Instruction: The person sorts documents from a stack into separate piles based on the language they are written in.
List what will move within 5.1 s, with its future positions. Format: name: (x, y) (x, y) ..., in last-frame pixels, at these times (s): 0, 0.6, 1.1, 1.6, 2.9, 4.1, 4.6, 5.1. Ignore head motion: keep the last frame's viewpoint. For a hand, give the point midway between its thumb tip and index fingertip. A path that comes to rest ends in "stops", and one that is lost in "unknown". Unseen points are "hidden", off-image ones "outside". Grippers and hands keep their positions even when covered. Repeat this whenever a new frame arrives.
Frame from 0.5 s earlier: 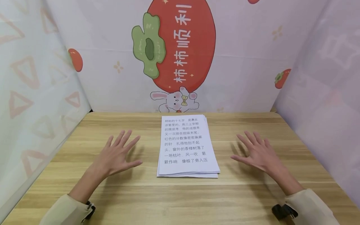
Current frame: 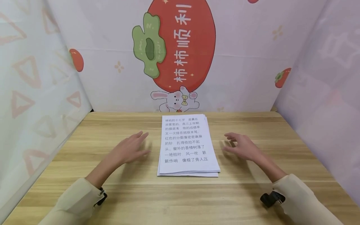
white sheet with Chinese text: (187, 141) (187, 141) (187, 141) (187, 141) (187, 140) (187, 139) (175, 133) (157, 132)
left hand: (148, 142) (157, 138) (158, 137) (160, 137) (163, 134) (164, 128) (152, 123) (133, 122)
right hand: (224, 142) (216, 137) (215, 135) (214, 135) (211, 134) (208, 131) (201, 127) (183, 128)

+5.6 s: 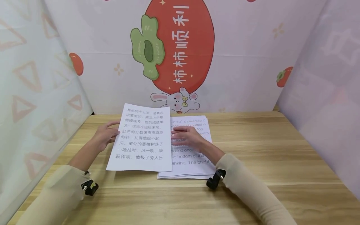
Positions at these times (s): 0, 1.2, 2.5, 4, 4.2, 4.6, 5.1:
white sheet with Chinese text: (143, 136) (129, 142) (126, 145) stops
left hand: (118, 127) (104, 133) (101, 137) (154, 138) (155, 138) (159, 139) (159, 138)
right hand: (173, 132) (154, 137) (158, 138) (212, 133) stops

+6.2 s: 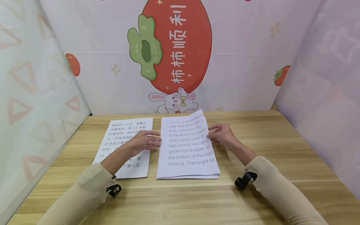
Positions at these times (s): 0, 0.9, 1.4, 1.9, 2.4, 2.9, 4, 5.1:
white sheet with English text: (186, 143) (187, 136) (189, 138) (201, 137) (214, 138) (223, 137) (240, 135) (249, 140)
white sheet with English text: hidden hidden hidden (178, 148) (178, 148) (178, 148) (188, 141) (191, 140)
left hand: (158, 138) (161, 133) (165, 134) (176, 131) (188, 130) (198, 128) (214, 126) (226, 135)
right hand: (209, 133) (212, 131) (212, 131) (223, 128) (235, 127) (242, 127) (261, 126) (267, 129)

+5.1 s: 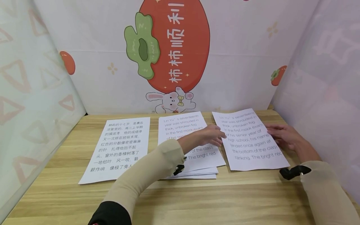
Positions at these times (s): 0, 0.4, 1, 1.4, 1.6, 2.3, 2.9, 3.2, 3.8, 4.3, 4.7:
left hand: (224, 135) (223, 135) (221, 135) (213, 132) (206, 129) (181, 131) (164, 135) (160, 133) stops
right hand: (264, 128) (270, 131) (272, 131) (258, 125) (246, 125) (221, 131) (216, 134) (215, 134) (213, 135) stops

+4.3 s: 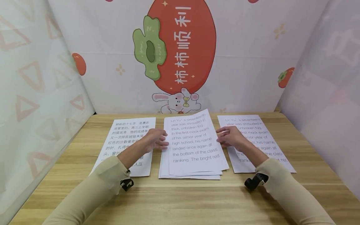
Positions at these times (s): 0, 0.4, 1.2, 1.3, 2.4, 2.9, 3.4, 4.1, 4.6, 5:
white sheet with English text: (194, 141) (192, 138) (194, 139) (194, 140) (198, 139) (206, 138) (214, 136) (227, 139) (236, 139) (243, 138)
left hand: (166, 135) (166, 135) (167, 135) (167, 136) (174, 130) (183, 130) (189, 128) (202, 130) (210, 131) (218, 133)
right hand: (217, 137) (217, 136) (217, 136) (217, 137) (221, 132) (229, 129) (238, 127) (249, 129) (258, 129) (265, 127)

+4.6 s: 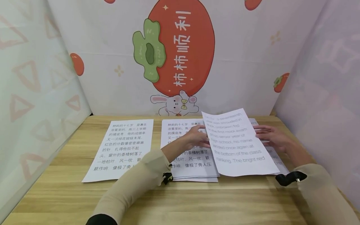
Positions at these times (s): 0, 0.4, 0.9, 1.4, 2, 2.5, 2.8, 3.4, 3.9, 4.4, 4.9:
white sheet with English text: (233, 141) (241, 141) (247, 141) (249, 144) stops
left hand: (208, 133) (216, 135) (224, 138) (229, 142) (229, 142) (227, 142) (221, 140) (191, 136) (169, 134) (160, 138) (159, 138)
right hand: (255, 132) (261, 130) (266, 128) (269, 130) (273, 132) (272, 130) (255, 129) (227, 137) (218, 138) stops

